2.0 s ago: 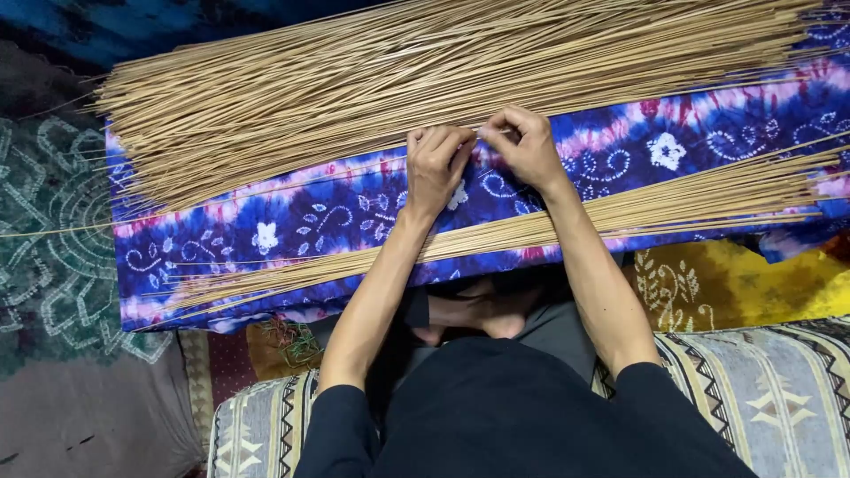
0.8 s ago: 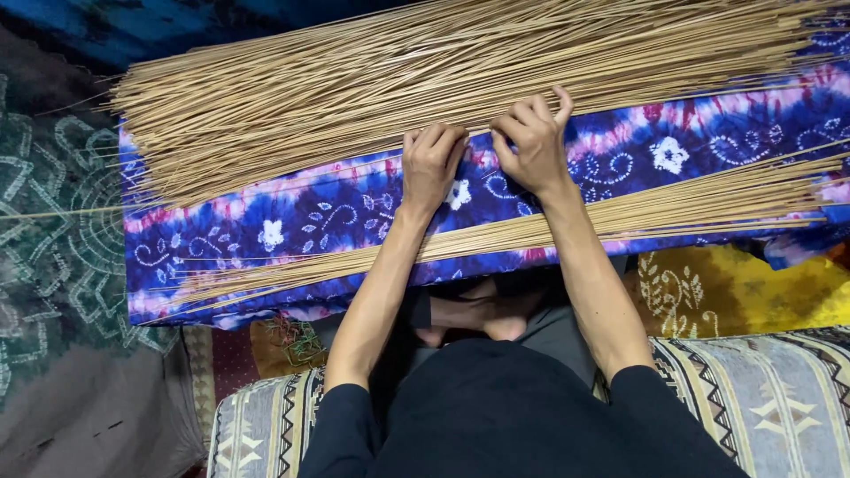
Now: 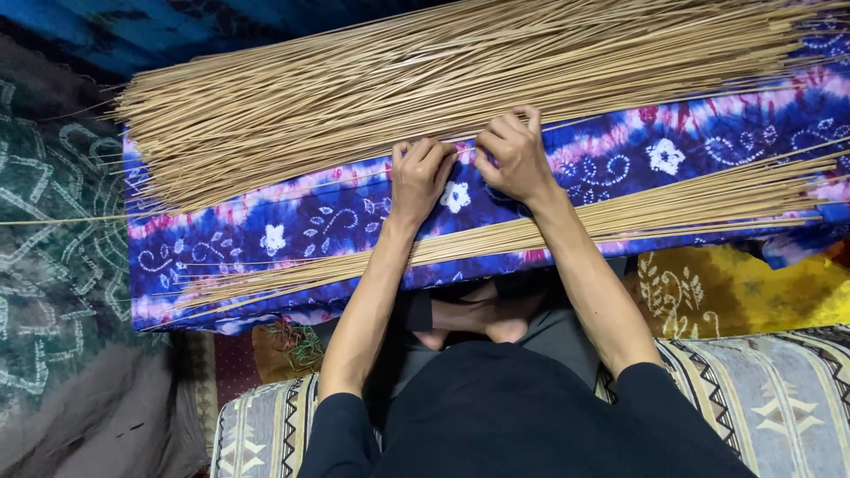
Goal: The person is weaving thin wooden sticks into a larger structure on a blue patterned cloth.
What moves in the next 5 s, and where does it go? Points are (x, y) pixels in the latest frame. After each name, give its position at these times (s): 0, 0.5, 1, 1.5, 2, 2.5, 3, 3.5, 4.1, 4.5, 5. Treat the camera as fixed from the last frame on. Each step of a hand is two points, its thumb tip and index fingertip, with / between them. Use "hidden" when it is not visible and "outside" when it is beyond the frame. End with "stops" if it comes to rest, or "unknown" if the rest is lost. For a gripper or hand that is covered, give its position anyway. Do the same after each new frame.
thin wooden stick: (339, 167) (351, 174) (378, 165) (410, 157) (442, 149) (453, 153) (457, 151) stops
left hand: (455, 152)/(455, 154) (455, 153)/(452, 153) (456, 155)/(453, 155) (448, 154)/(448, 152) (451, 154)/(448, 152) (424, 142)/(421, 155) (441, 155)/(441, 143) (436, 152)/(435, 141) (455, 156)/(451, 137) (446, 151)/(444, 138) (445, 156)/(445, 149)

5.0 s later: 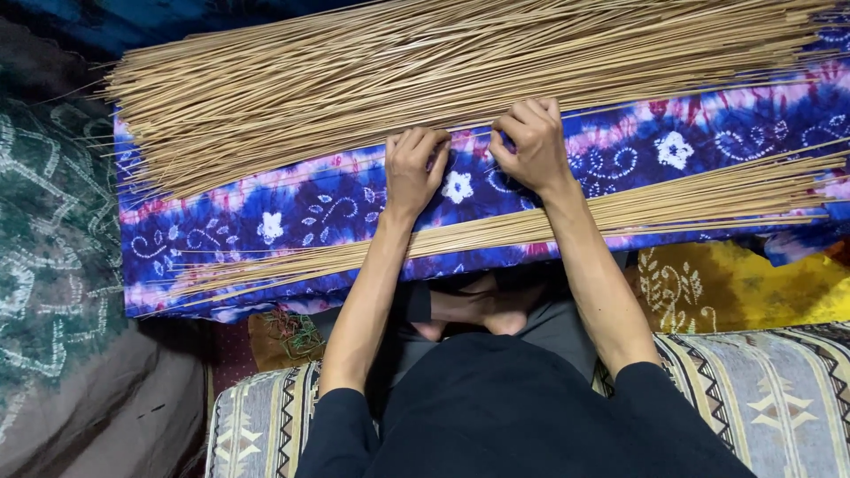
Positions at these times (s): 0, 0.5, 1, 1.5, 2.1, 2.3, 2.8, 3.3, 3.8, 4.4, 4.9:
thin wooden stick: (465, 137) (467, 137) (467, 138) (469, 141) (467, 142) (467, 138) (449, 147) (452, 150) (451, 152) stops
left hand: (449, 145)/(450, 139) (454, 144)/(457, 142) (452, 144)/(454, 143) (458, 145)/(461, 144) (463, 146)/(463, 145) (439, 146)/(438, 144) (433, 153)/(434, 153) stops
right hand: (494, 133)/(500, 134) (493, 138)/(500, 137) (496, 136)/(502, 137) (486, 142)/(489, 144) (476, 146)/(481, 149) (497, 135)/(501, 136) (457, 152)/(463, 151) (453, 150)/(461, 153) (456, 153)/(466, 156) (454, 154)/(462, 155) (450, 157)/(455, 157)

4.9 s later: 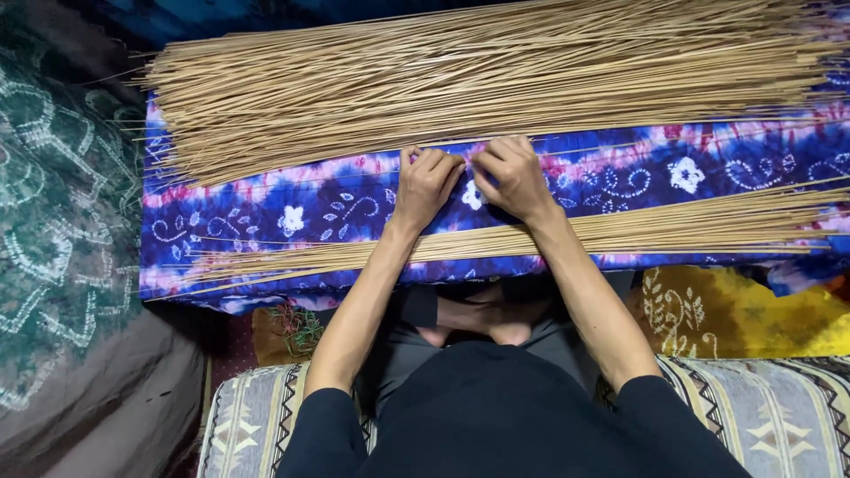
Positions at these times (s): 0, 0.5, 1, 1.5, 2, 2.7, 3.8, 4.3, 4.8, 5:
right hand: (473, 166)/(477, 167) (480, 165)/(484, 165) (482, 164)/(485, 163) (475, 167)/(481, 167) (479, 165)/(489, 166) (489, 158)/(495, 160) (485, 161)/(496, 164) (473, 168)/(480, 167) (469, 171)/(478, 171) (474, 166)/(484, 166)

